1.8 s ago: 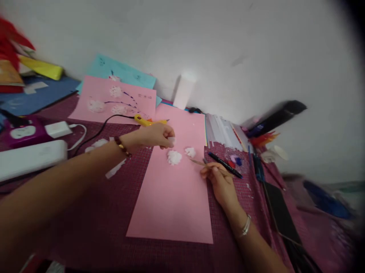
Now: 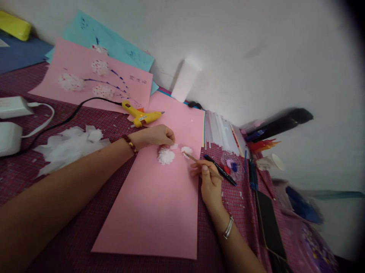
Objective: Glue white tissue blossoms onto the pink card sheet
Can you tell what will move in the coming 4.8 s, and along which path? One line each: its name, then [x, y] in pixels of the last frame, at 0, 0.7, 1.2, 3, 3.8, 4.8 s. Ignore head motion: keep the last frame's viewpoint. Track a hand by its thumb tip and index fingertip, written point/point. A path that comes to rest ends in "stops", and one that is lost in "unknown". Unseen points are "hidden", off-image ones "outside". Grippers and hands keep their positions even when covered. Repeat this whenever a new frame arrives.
thin wooden stick: [203, 166] [207, 168] [196, 165] [209, 171] [210, 166] [220, 171]
small white tissue piece: [174, 146] [184, 153] hidden hidden hidden hidden
small white tissue piece: hidden hidden hidden [129, 132] [183, 155] [186, 156]
left hand: [172, 145]/[172, 146] [181, 150]/[183, 151] [181, 149]/[183, 150] [130, 129]/[128, 131] [179, 153]/[185, 154] [183, 154]/[183, 156]
right hand: [205, 166]/[198, 164] [209, 168]/[204, 166] [199, 169]/[192, 168] [208, 169]/[202, 168] [213, 165]/[206, 164] [223, 169]/[216, 169]

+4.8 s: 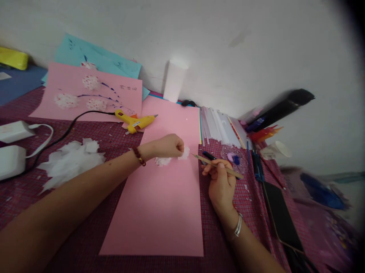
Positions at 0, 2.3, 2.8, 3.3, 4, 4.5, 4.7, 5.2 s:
thin wooden stick: [217, 166] hidden [203, 168] [203, 174] [205, 186] [202, 185] [188, 172] [194, 167]
small white tissue piece: hidden [105, 144] [129, 155] [131, 148] [189, 177] [186, 178] [170, 138] [176, 145]
left hand: [179, 154]/[180, 155] [102, 143]/[101, 144] [115, 149]/[125, 150] [129, 149]/[129, 154] [184, 177]/[186, 177] [182, 174]/[182, 179] [167, 138]/[164, 142] [168, 141]/[170, 143]

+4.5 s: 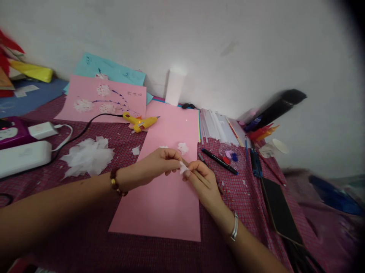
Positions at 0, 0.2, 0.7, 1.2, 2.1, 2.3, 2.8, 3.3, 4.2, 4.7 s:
thin wooden stick: [197, 174] [186, 164] [192, 161] [193, 158] [188, 158] [188, 158] [183, 162] [186, 161] [203, 162] [206, 158]
small white tissue piece: [183, 168] [169, 133] [175, 140] [179, 146] [180, 148] [179, 148] [179, 147] [178, 147] [177, 147] [176, 140]
left hand: [180, 164]/[180, 168] [167, 133]/[164, 137] [169, 139]/[171, 140] [174, 144]/[177, 147] [175, 147]/[180, 148] [175, 147]/[181, 147] [175, 143]/[181, 143] [177, 148]/[180, 146] [171, 146]/[173, 147] [174, 140]/[172, 138]
right hand: [186, 172]/[188, 174] [187, 174]/[181, 171] [190, 162]/[185, 163] [193, 159]/[188, 159] [193, 165]/[188, 167] [191, 163]/[186, 165] [185, 170]/[179, 171] [189, 170]/[182, 171] [200, 160]/[197, 159] [211, 154]/[201, 153]

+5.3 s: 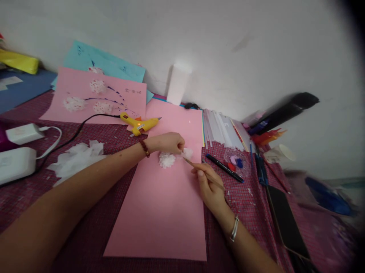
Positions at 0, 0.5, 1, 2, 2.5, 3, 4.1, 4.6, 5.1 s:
thin wooden stick: [202, 173] [192, 169] [188, 170] [203, 175] [203, 173] [206, 172] [207, 174] [193, 174] [191, 171]
small white tissue piece: hidden hidden hidden [134, 158] [134, 158] [134, 159] [184, 159] hidden hidden
left hand: [178, 152]/[179, 153] [180, 150]/[181, 152] [182, 152]/[182, 150] [133, 159]/[137, 160] [157, 148]/[158, 148] [132, 157]/[135, 156] [180, 154]/[184, 157] [177, 142]/[185, 145] [175, 146]/[183, 149]
right hand: [200, 172]/[193, 167] [192, 173]/[184, 166] [188, 176]/[180, 169] [197, 174]/[191, 171] [201, 172]/[194, 168] [201, 170]/[195, 167] [205, 172]/[198, 170] [193, 178]/[185, 172] [192, 180]/[184, 172]

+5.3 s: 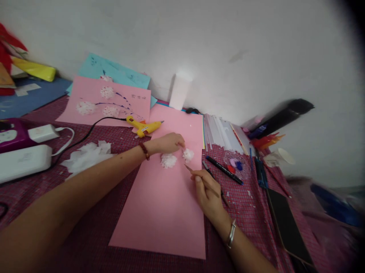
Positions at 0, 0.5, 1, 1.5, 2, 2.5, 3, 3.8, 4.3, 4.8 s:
thin wooden stick: [202, 180] [204, 177] [204, 177] [215, 175] [202, 184] [202, 183] stops
smaller white tissue blossom: [188, 155] [188, 155] [188, 155] [188, 155] [188, 155] [188, 155] [189, 155] [184, 155] [182, 153] [181, 152]
left hand: [177, 144]/[184, 147] [110, 155]/[116, 158] [92, 153]/[93, 156] [142, 156]/[145, 154] [192, 158]/[189, 155] [189, 154]/[190, 152] [185, 154]/[186, 156] [182, 151]/[187, 151] [186, 156]/[184, 159] [179, 148]/[178, 149]
right hand: [198, 178]/[191, 176] [198, 175]/[193, 173] [198, 174]/[193, 173] [212, 169]/[206, 176] [192, 182]/[190, 195] [192, 180]/[189, 195] stops

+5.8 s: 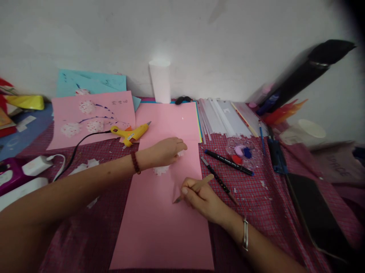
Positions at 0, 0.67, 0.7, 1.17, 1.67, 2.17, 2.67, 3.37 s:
thin wooden stick: [194, 188] [194, 189] [194, 189] [193, 188] [195, 190] [199, 186] [177, 200] hidden
smaller white tissue blossom: [181, 152] [167, 135] [167, 136] [137, 138] [145, 89] [147, 90] [165, 169] [127, 189]
left hand: [178, 154]/[184, 153] [167, 138]/[168, 131] [166, 139]/[167, 133] [138, 138]/[140, 139] [144, 82]/[145, 86] [144, 91]/[146, 81] [160, 169]/[167, 144] [83, 183]/[109, 163]
right hand: [181, 187]/[181, 203] [181, 188]/[183, 201] [181, 188]/[183, 201] [181, 189]/[187, 200] [182, 188]/[187, 201] [187, 183]/[190, 197] [185, 178]/[182, 165] [121, 183]/[128, 175]

